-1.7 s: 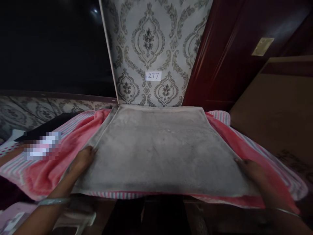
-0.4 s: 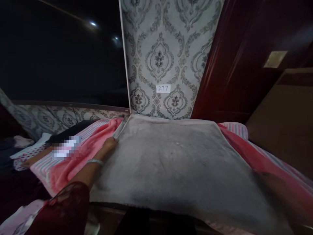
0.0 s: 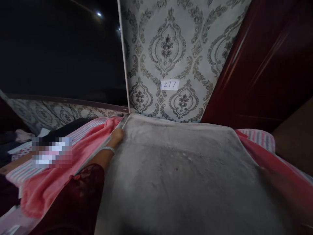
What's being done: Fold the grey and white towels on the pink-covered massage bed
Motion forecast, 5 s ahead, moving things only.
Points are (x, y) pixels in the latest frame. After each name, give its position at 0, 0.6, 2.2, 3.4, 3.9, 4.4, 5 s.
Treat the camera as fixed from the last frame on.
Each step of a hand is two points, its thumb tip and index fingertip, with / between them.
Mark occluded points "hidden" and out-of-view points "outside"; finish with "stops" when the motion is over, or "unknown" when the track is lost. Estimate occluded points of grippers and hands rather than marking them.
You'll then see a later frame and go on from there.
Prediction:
grey plush towel with white band: (179, 166) (168, 166) stops
left hand: (123, 131)/(121, 133) (123, 129)/(120, 132) (140, 138)/(140, 133) unknown

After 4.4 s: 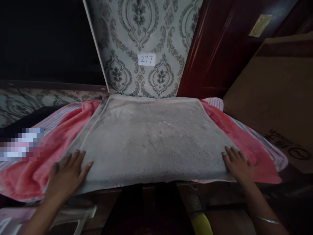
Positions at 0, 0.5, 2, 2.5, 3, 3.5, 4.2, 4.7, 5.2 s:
left hand: (89, 161)/(85, 150) (150, 127)/(149, 119) (100, 117)/(97, 114) (101, 119)/(102, 118) (99, 118)/(97, 116) unknown
right hand: (223, 154)/(223, 147) (163, 127)/(163, 121) (213, 123)/(217, 120) (215, 123)/(213, 120) (217, 123)/(217, 122) (214, 126)/(213, 121) (195, 124)/(192, 125) (196, 125)/(195, 125) (201, 125)/(200, 126)

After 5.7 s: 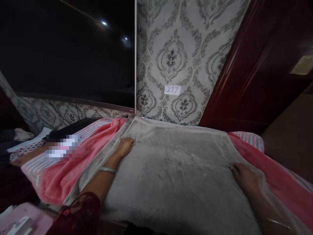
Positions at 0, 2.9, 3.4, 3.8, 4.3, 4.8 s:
grey plush towel with white band: (174, 168) (164, 160) (155, 153) (157, 153) (169, 163) (167, 163)
left hand: (133, 144)/(133, 146) (114, 145)/(109, 140) unknown
right hand: (231, 167)/(231, 168) (252, 187)/(255, 180) (257, 182)/(260, 182) (263, 205)/(256, 190) (257, 206)/(240, 188) (265, 206)/(250, 191)

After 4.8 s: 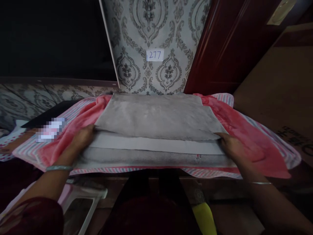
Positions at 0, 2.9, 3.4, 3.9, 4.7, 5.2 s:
grey plush towel with white band: (156, 129) (152, 135) (160, 132) (150, 132) stops
left hand: (92, 130)/(95, 128) (56, 162)/(54, 163) (67, 156)/(69, 154) (86, 159)/(95, 149) (98, 154)/(109, 146) (97, 159)/(108, 152)

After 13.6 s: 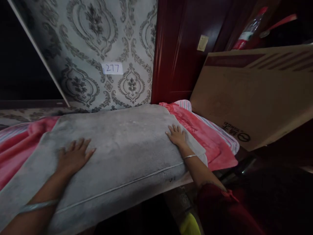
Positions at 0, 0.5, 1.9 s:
left hand: (93, 149)/(88, 141) (47, 173)/(45, 172) (79, 211)/(86, 187)
right hand: (166, 132)/(169, 127) (180, 140)/(182, 135) (130, 192)/(121, 180)

